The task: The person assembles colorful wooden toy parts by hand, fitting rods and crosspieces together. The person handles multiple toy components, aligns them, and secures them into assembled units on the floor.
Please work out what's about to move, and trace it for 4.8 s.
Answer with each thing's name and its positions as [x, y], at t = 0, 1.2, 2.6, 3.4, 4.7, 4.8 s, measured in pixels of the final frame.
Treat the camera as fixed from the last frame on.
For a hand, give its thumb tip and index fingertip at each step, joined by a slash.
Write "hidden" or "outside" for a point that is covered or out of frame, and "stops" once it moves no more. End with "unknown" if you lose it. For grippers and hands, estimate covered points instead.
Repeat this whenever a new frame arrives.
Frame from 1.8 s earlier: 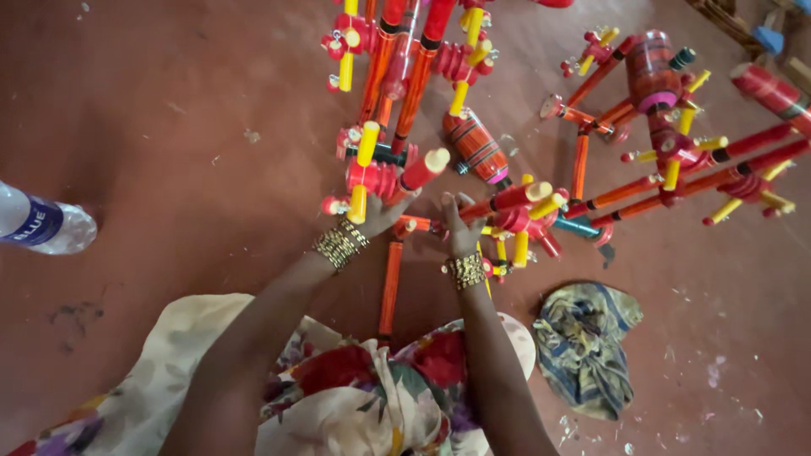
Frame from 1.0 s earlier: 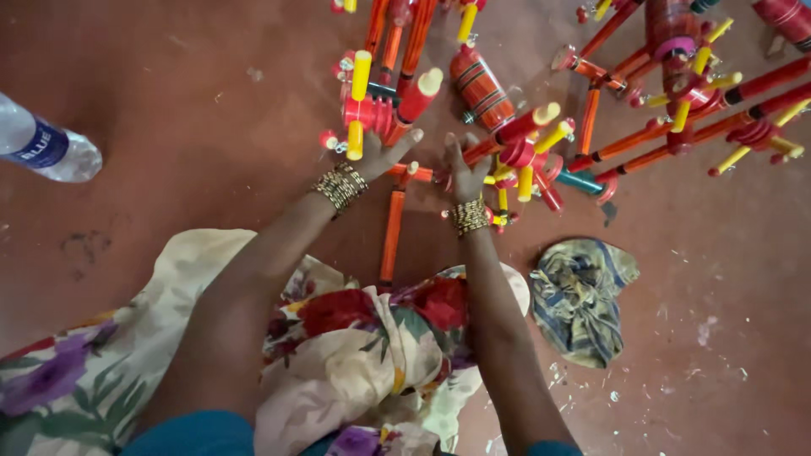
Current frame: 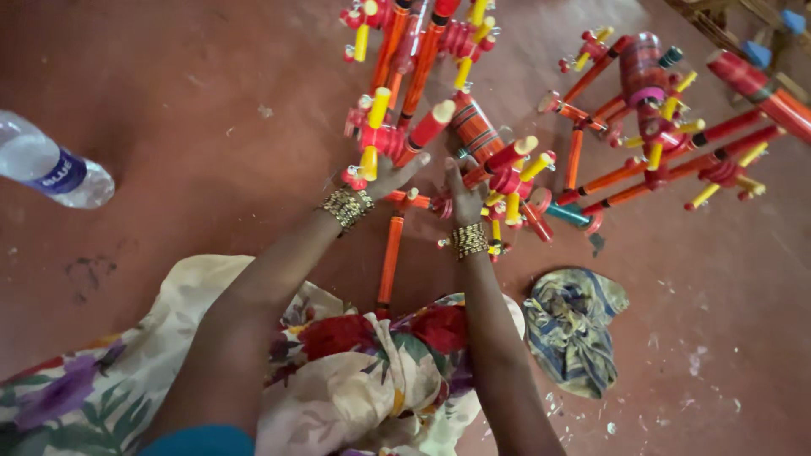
red-orange wooden post with yellow spinner: [411, 143] [379, 158] [375, 134] [374, 168] [278, 141] [283, 141]
red-orange wooden post with yellow spinner: [494, 163] [498, 170] [481, 167] [490, 202] [533, 186] [520, 207]
left hand: [424, 163]/[411, 131] [403, 170]/[391, 157] [390, 147]/[373, 139] [406, 165]/[384, 161] [349, 148]/[342, 151] [351, 150]/[344, 152]
right hand: [450, 163]/[451, 173] [447, 169]/[450, 182] [437, 168]/[441, 183] [437, 177]/[444, 172] [525, 231]/[540, 231] [514, 244]/[532, 237]

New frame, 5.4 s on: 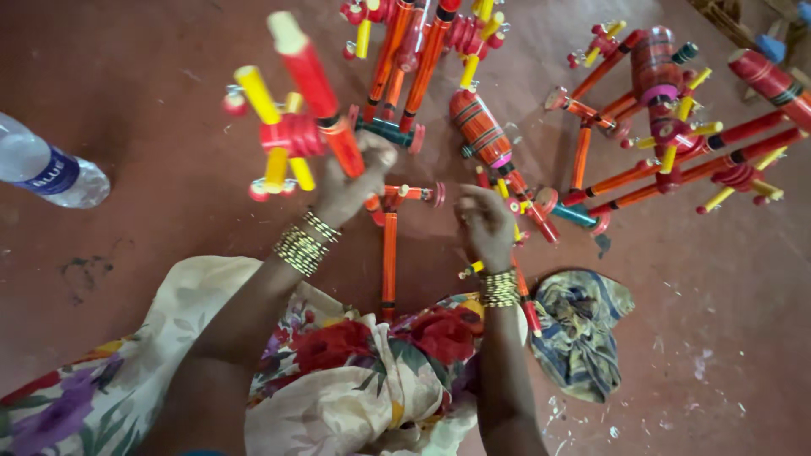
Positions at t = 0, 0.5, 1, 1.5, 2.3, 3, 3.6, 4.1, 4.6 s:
red-orange wooden post with yellow spinner: [327, 120] [479, 126] [564, 181] [571, 181] [531, 160] [491, 151] [508, 156] [501, 147] [501, 164]
left hand: [390, 156]/[388, 156] [431, 200]/[420, 159] [414, 197]/[406, 187] [416, 200]/[406, 187] [418, 199]/[408, 185] [418, 205]/[410, 188] [409, 205]/[408, 200] stops
right hand: [468, 209]/[468, 194] [438, 200]/[442, 175] [472, 186]/[487, 171] [477, 180]/[499, 169] [450, 180]/[466, 168] [431, 187]/[440, 172] [435, 187]/[445, 174] [436, 188]/[444, 170] [441, 174]/[451, 154]

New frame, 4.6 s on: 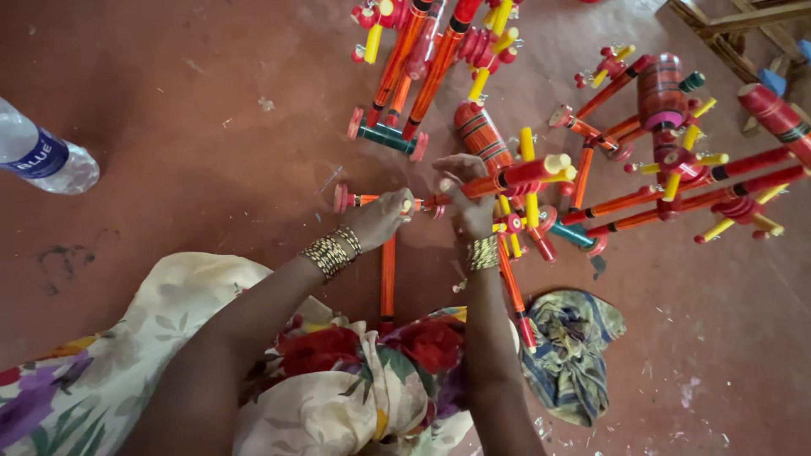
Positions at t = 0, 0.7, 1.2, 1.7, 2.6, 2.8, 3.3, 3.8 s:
red-orange wooden post with yellow spinner: [504, 180] [493, 158] [495, 160] [499, 150] [493, 155] stops
red-orange wooden post with yellow spinner: [509, 276] [509, 276] [509, 276] [509, 276] [509, 276] [500, 264] [535, 266] [697, 343]
left hand: [407, 216]/[407, 206] [408, 216]/[405, 207] [408, 215]/[408, 206] [410, 212]/[408, 198] [423, 201]/[421, 193] [424, 203]/[421, 194] [423, 199]/[420, 193] [421, 206]/[420, 197]
right hand: [443, 184]/[454, 165] [442, 162]/[453, 171] [454, 160]/[458, 168] [451, 151]/[459, 159] [515, 259]/[530, 252] [488, 275]/[509, 275] [530, 273]/[541, 271] [571, 318]/[591, 310]

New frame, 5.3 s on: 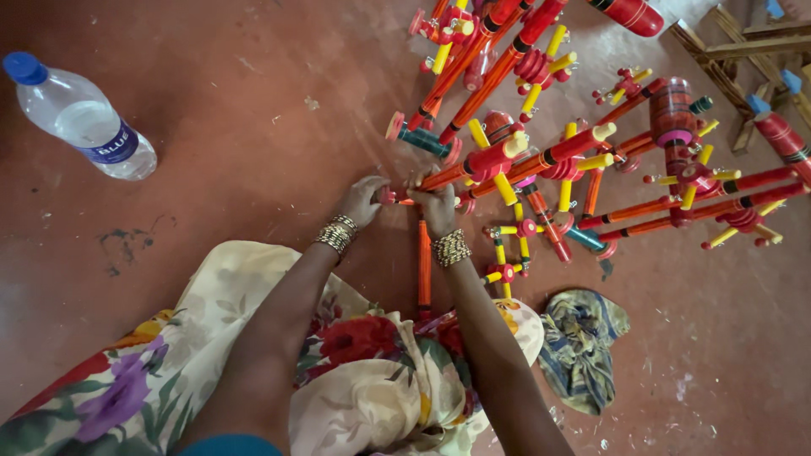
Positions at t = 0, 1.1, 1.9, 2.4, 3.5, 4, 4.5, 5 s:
red-orange wooden post with yellow spinner: [469, 166] [472, 158] [448, 164] [443, 173] [461, 154] [467, 150] [470, 149] [465, 134]
orange T-shaped wooden base with red wheels: [423, 233] [423, 229] [426, 230] [425, 239] [430, 233] [431, 233] [436, 206] [433, 206]
left hand: [387, 200]/[395, 174] [389, 199]/[396, 171] [389, 199]/[395, 171] [389, 197]/[392, 167] [443, 178]/[438, 141] [448, 195]/[440, 166] [442, 198]/[434, 169] [437, 192]/[429, 165]
right hand: [407, 191]/[420, 181] [403, 176]/[418, 166] [403, 179]/[410, 168] [398, 186]/[404, 183] [407, 185]/[409, 183] [398, 188]/[423, 162] [393, 226]/[408, 202] [383, 195]/[393, 171]

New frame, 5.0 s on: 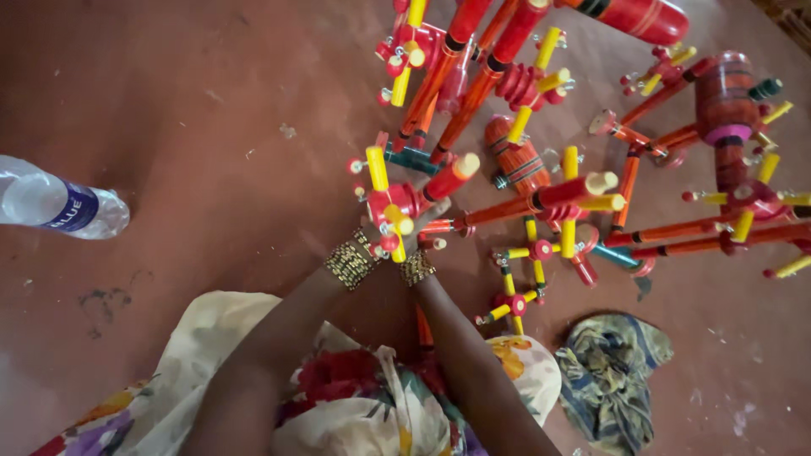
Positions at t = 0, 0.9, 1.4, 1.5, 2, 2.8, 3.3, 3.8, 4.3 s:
red-orange wooden post with yellow spinner: [421, 198] [423, 164] [421, 192] [422, 199] [421, 175] [435, 179] [431, 179] [413, 167] [430, 166]
orange T-shaped wooden base with red wheels: [431, 232] [441, 236] [430, 236] [434, 235] [435, 248] [430, 245] [419, 249] stops
left hand: [428, 223]/[419, 192] [429, 202]/[420, 172] [432, 212]/[425, 185] [430, 211]/[423, 184] [441, 217]/[418, 176] [437, 203]/[458, 175] [451, 198]/[427, 174] [438, 190]/[434, 176] [440, 191]/[441, 169]
right hand: [378, 222]/[389, 193] [383, 211]/[394, 183] [421, 195]/[398, 191] [430, 198]/[401, 199] [433, 193]/[382, 162] [370, 240]/[381, 215] [398, 241]/[424, 221] [406, 241]/[413, 221] [407, 238]/[424, 220]

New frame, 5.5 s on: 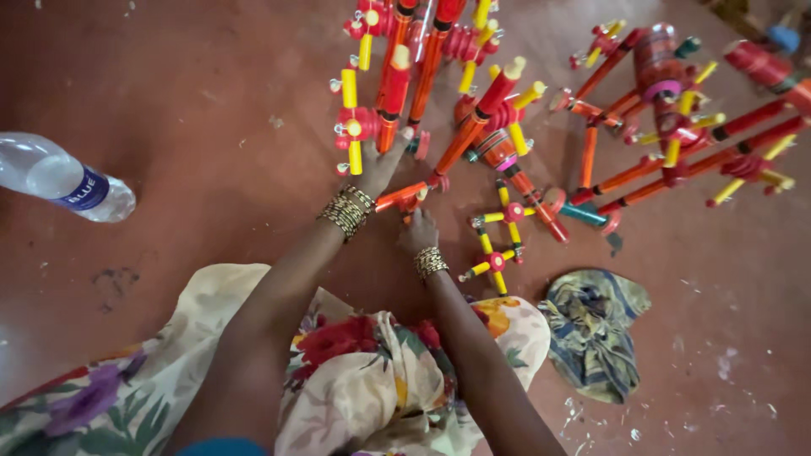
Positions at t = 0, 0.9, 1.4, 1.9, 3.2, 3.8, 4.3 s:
red-orange wooden post with yellow spinner: [479, 120] [479, 120] [499, 158] [501, 140] [496, 151] [494, 145] [495, 133]
red-orange wooden post with yellow spinner: [389, 114] [420, 162] [418, 167] [403, 193] [409, 173] [419, 180] [423, 183]
orange T-shaped wooden base with red wheels: [409, 219] [416, 235] stops
left hand: [408, 133]/[395, 124] [426, 177]/[443, 157] [414, 184]/[438, 165] [419, 205]/[426, 186] [417, 190]/[405, 179] [424, 197]/[422, 177] [431, 191]/[425, 182]
right hand: [398, 221]/[412, 204] [398, 241]/[414, 236] [458, 179]/[469, 159] [461, 158]/[470, 163] [441, 174]/[448, 174] [450, 175]/[451, 174] [447, 169]/[450, 164]

